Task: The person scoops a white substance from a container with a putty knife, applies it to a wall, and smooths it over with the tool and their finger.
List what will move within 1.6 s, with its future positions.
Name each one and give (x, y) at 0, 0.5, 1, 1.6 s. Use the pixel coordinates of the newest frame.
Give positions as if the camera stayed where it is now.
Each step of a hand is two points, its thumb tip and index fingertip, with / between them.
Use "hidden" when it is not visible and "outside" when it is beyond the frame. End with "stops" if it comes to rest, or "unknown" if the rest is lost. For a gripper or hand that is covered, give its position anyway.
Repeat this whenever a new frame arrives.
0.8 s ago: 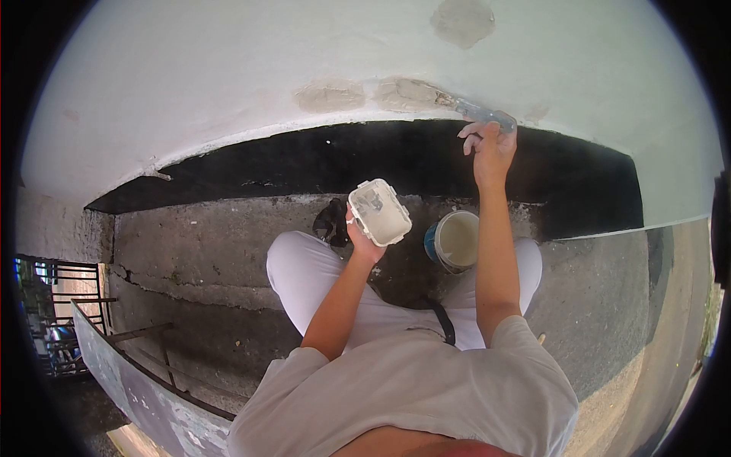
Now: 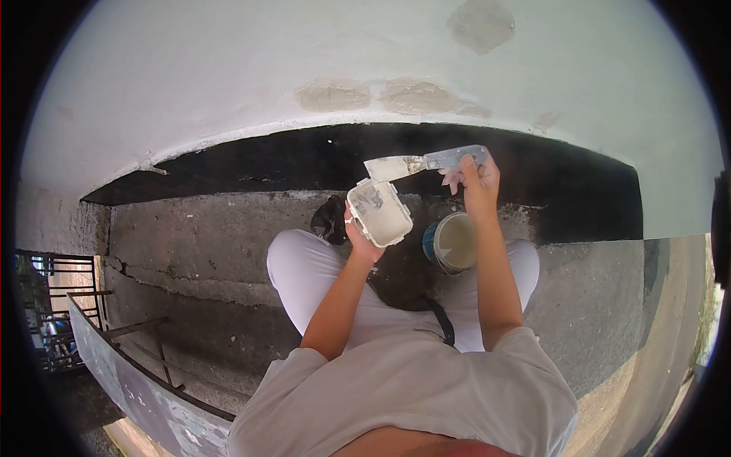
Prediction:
blue-handled putty knife: (427, 162) (406, 218) stops
right hand: (467, 153)/(459, 155) (457, 182)/(450, 184) (437, 96)/(455, 109) (435, 97)/(458, 108)

